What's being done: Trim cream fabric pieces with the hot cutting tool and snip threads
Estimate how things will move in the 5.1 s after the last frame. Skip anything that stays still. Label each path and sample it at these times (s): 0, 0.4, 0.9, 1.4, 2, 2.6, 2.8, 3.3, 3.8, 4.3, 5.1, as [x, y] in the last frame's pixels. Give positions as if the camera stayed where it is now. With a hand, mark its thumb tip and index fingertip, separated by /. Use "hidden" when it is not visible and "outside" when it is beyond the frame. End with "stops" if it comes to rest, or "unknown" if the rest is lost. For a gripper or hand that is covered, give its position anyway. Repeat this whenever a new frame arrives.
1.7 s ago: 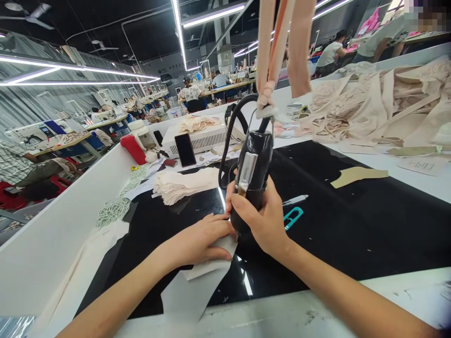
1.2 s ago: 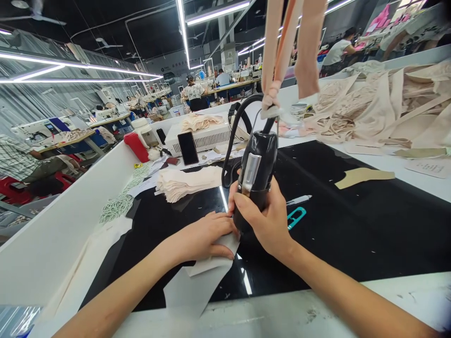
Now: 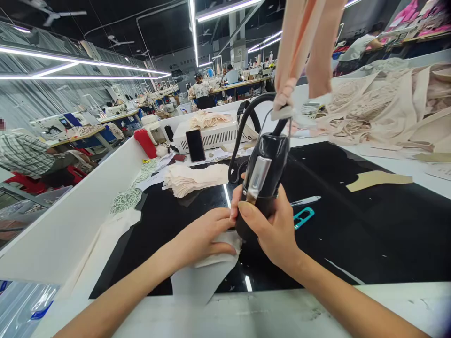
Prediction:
black hot cutting tool: [263, 183] [266, 176] [263, 181] [289, 191] [280, 189] [245, 166] [246, 166] [251, 166] [254, 170] [264, 170] [256, 177]
cream fabric piece: [210, 266] [219, 249] [226, 255] [226, 256] [227, 260] stops
left hand: [236, 255]/[243, 230] [219, 258]/[232, 256] [216, 245]/[230, 241] [221, 239]/[232, 236] [220, 244]/[231, 237] [222, 243]/[232, 237] [222, 243]/[232, 238] [221, 244]/[232, 238] [220, 245]/[232, 239] [225, 245]/[232, 242] [229, 252]/[238, 251]
right hand: [235, 201]/[246, 193] [236, 196]/[247, 181] [236, 202]/[244, 183] [254, 217]/[261, 191] [255, 207]/[261, 185] [223, 179]/[235, 166] [223, 180]/[236, 167] [227, 181]/[238, 168] [229, 185]/[239, 170] [237, 186]/[247, 171] [231, 192]/[242, 180]

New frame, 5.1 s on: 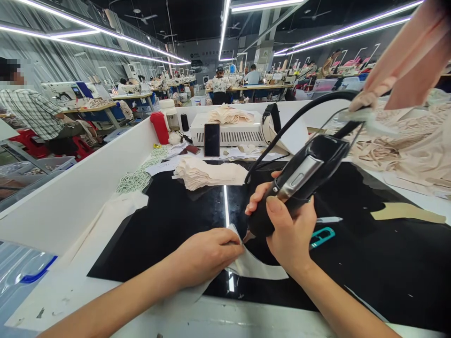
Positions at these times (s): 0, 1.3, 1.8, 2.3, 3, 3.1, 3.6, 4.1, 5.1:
black hot cutting tool: [297, 185] [400, 218] [383, 208] [364, 201] [361, 202] [360, 201] [360, 175] [363, 172] [363, 172]
cream fabric piece: [236, 263] [223, 249] [223, 250] [231, 259] [233, 258] [233, 258] [232, 260] [235, 261] [230, 268]
left hand: [238, 256]/[246, 256] [247, 272]/[256, 272] [243, 275]/[255, 273] [226, 248]/[239, 241] [225, 256]/[236, 257] [224, 253]/[234, 251] [242, 247]/[245, 249] [244, 246]/[240, 250] [254, 257]/[243, 276]
right hand: [264, 195]/[275, 184] [323, 233]/[333, 206] [318, 222]/[324, 197] [305, 217]/[313, 192] [298, 218]/[305, 203] [298, 219]/[305, 205] [311, 218]/[344, 183] [255, 257]/[249, 250] [244, 265]/[237, 256]

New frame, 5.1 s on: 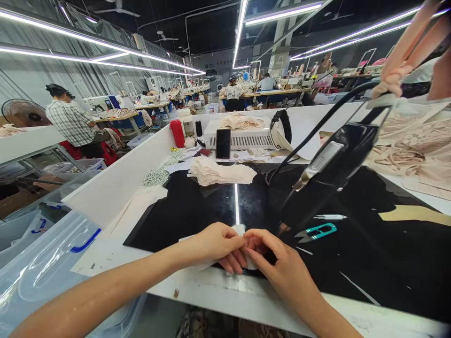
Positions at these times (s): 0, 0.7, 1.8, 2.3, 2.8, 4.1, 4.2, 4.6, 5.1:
cream fabric piece: [236, 249] [238, 247] [233, 239] [236, 245] [238, 247] [232, 251] [232, 251] [241, 250] [237, 254]
left hand: [256, 239]/[247, 257] [253, 250]/[245, 253] [248, 253]/[242, 250] [241, 254]/[245, 245] [233, 253]/[238, 243] [238, 247]/[238, 251] [238, 247]/[239, 252] [234, 238]/[234, 221] [232, 238]/[223, 243]
right hand: [248, 248]/[243, 241] [251, 249]/[249, 249] [246, 246]/[243, 252] [244, 254]/[237, 248] [239, 247]/[243, 250] [239, 251]/[236, 250] [241, 249]/[237, 250] [246, 243]/[242, 247] [265, 237]/[261, 244]

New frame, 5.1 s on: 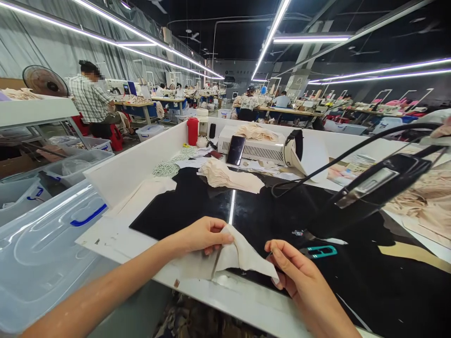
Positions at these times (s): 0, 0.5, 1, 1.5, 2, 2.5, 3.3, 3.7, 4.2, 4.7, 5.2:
black hot cutting tool: [369, 192] [369, 192] [369, 192] [364, 196] [319, 201] [318, 202] [312, 198] [327, 188] [376, 194] stops
cream fabric piece: [240, 255] [230, 247] [233, 248] [226, 242] [225, 241] [226, 239] [227, 241] [233, 245] [228, 249] [242, 257] [261, 302]
teal thread snips: [319, 252] [319, 252] [319, 252] [319, 252] [319, 252] [319, 252] [319, 252] [319, 252] [319, 252] [326, 257] [318, 318]
left hand: [239, 239]/[227, 243] [227, 226]/[229, 224] [236, 255]/[243, 252] [246, 269]/[250, 262] [246, 271]/[253, 261] [247, 269]/[253, 262] [247, 268]/[254, 261] [238, 243]/[240, 244] [230, 229]/[227, 230] [247, 234]/[237, 236] [280, 280]/[262, 273]
right hand: [270, 245]/[263, 251] [295, 278]/[290, 264] [312, 277]/[307, 263] [351, 199]/[365, 182] [304, 214]/[312, 193] [297, 210]/[307, 191] [283, 202]/[295, 184] [287, 202]/[305, 183] [315, 259]/[308, 239] [325, 262]/[318, 259] [314, 304]/[279, 286]

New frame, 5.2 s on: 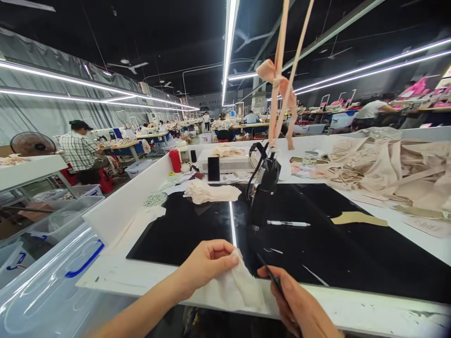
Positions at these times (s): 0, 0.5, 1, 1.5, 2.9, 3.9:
cream fabric piece: [236, 284] [237, 301] [236, 300] [237, 303] [219, 318] [200, 244]
teal thread snips: [273, 280] [254, 284] [250, 280] [254, 284] [290, 248] [290, 248]
left hand: [243, 259]/[238, 263] [253, 273]/[245, 275] [249, 272]/[243, 274] [254, 276]/[245, 278] [227, 271]/[220, 269] [198, 217]/[199, 230]
right hand: [277, 274]/[260, 275] [259, 286]/[246, 293] [255, 283]/[244, 297] [257, 289]/[244, 296] [264, 277]/[261, 277] [198, 221]/[194, 224]

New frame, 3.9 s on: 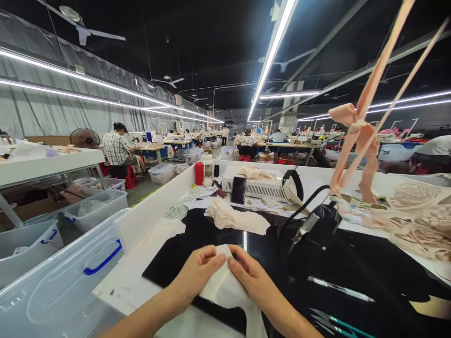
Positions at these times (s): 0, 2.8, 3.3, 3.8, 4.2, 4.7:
cream fabric piece: [227, 286] [216, 285] [223, 287] [224, 283] [236, 280] [241, 280]
left hand: [228, 253]/[224, 266] [218, 273]/[214, 269] [233, 263]/[224, 276] [231, 257]/[228, 268] [249, 314]/[246, 293] [243, 314]/[248, 296]

